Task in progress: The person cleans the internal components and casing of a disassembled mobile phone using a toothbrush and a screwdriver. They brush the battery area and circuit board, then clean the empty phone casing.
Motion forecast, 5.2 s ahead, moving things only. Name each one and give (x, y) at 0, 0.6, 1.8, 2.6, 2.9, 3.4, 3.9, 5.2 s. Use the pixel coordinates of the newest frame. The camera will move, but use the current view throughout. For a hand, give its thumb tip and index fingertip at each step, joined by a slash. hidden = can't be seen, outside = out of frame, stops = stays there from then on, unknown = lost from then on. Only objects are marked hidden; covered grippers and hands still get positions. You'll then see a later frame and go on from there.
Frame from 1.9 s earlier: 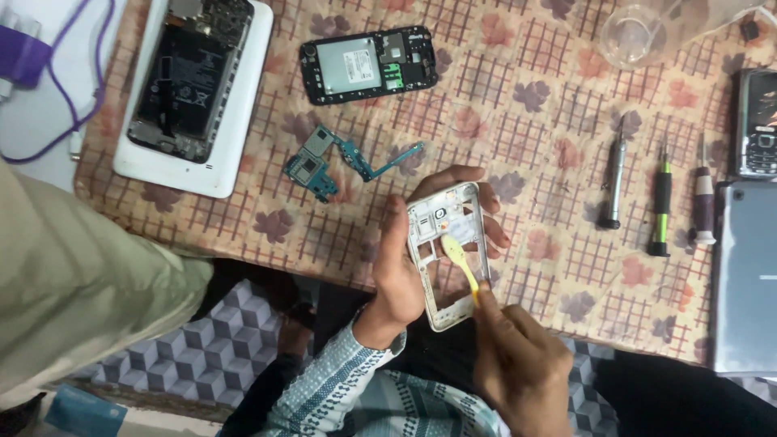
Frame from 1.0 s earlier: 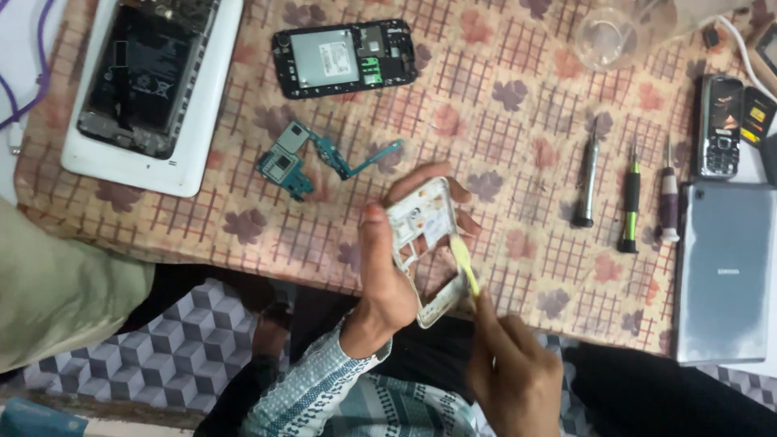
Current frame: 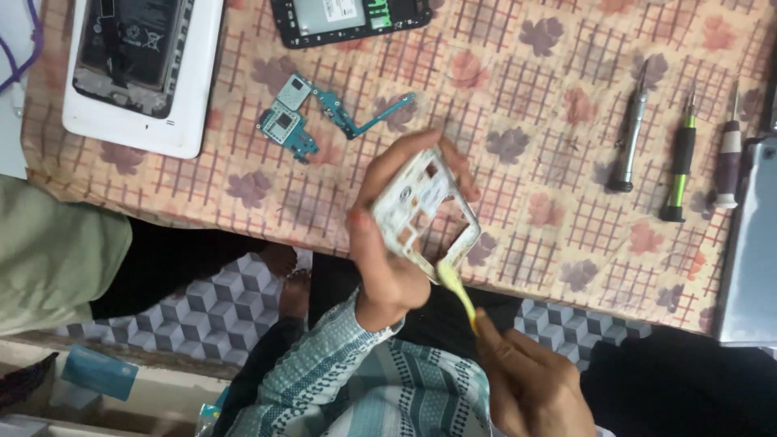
white phone casing frame: (426, 216) (442, 271) (440, 275) (448, 248) (436, 239) (439, 242) (450, 271) (464, 307)
yellow toothbrush: (475, 320) (459, 310) (456, 323) (442, 330) (472, 316) (456, 316) (448, 312) (451, 292)
left hand: (356, 218)/(433, 149) (397, 348)/(413, 233) (399, 355)/(424, 232) (396, 295)/(426, 210) (365, 251)/(423, 194) (369, 251)/(433, 200) (400, 309)/(439, 233) (425, 376)/(446, 259)
right hand: (482, 351)/(477, 313) (467, 377)/(469, 303) (460, 377)/(461, 307) (457, 398)/(451, 328) (490, 366)/(470, 310) (470, 360)/(453, 307) (451, 364)/(463, 315) (437, 354)/(456, 299)

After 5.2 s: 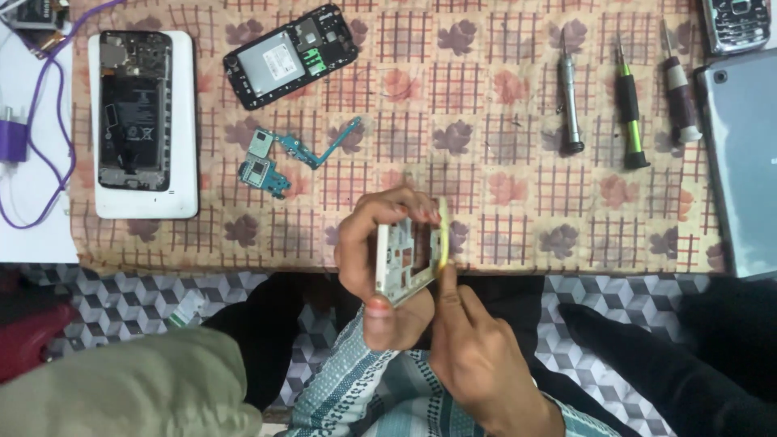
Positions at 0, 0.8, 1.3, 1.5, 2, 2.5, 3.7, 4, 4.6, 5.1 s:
white phone casing frame: (410, 251) (416, 248) (384, 227) (376, 232) (365, 240) (372, 242) (366, 238) (369, 245) (372, 244) (376, 236)
yellow toothbrush: (444, 263) (446, 268) (421, 301) (453, 320) (430, 316) (379, 249) (430, 310) (419, 293) (504, 287) (485, 271)
left hand: (375, 306)/(398, 219) (386, 297)/(407, 212) (311, 223)/(368, 175) (304, 203)/(369, 167) (294, 186)/(364, 168) (302, 180)/(377, 168) (301, 162)/(365, 166) (310, 165)/(370, 186) (290, 165)/(351, 152) (331, 194)/(360, 150)
right hand: (444, 324)/(449, 268) (457, 350)/(456, 282) (461, 357)/(435, 300) (485, 353)/(447, 306) (458, 351)/(433, 304) (401, 319)/(381, 242) (464, 352)/(437, 302) (459, 346)/(431, 287) (511, 306)/(504, 285) (504, 281)/(474, 267)

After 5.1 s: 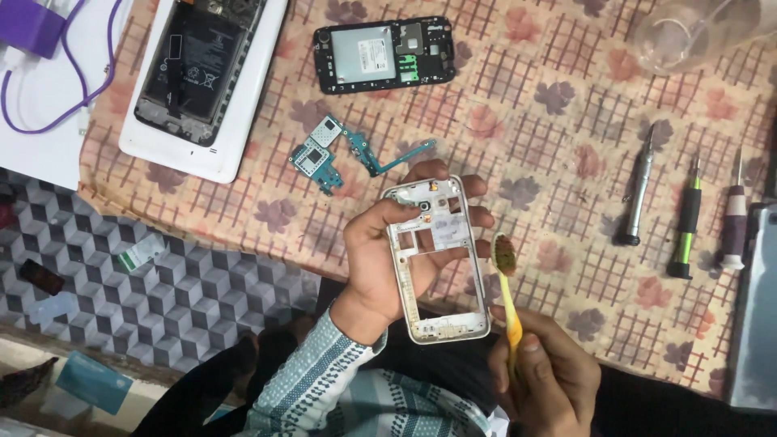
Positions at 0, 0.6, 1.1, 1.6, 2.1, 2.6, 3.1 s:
yellow toothbrush: (514, 323) (525, 336) (437, 333) (425, 307) (440, 311) (439, 308) (427, 299)
left hand: (407, 204)/(447, 172) (434, 186)/(475, 186) (358, 172)/(426, 174) (372, 176)/(438, 197) (382, 176)/(442, 200) (385, 176)/(442, 203) (391, 176)/(444, 207)
right hand: (532, 339)/(502, 315) (537, 349)/(529, 324) (448, 368)/(436, 326) (453, 374)/(437, 329) (465, 384)/(446, 325) (460, 385)/(447, 324) (445, 372)/(436, 319)

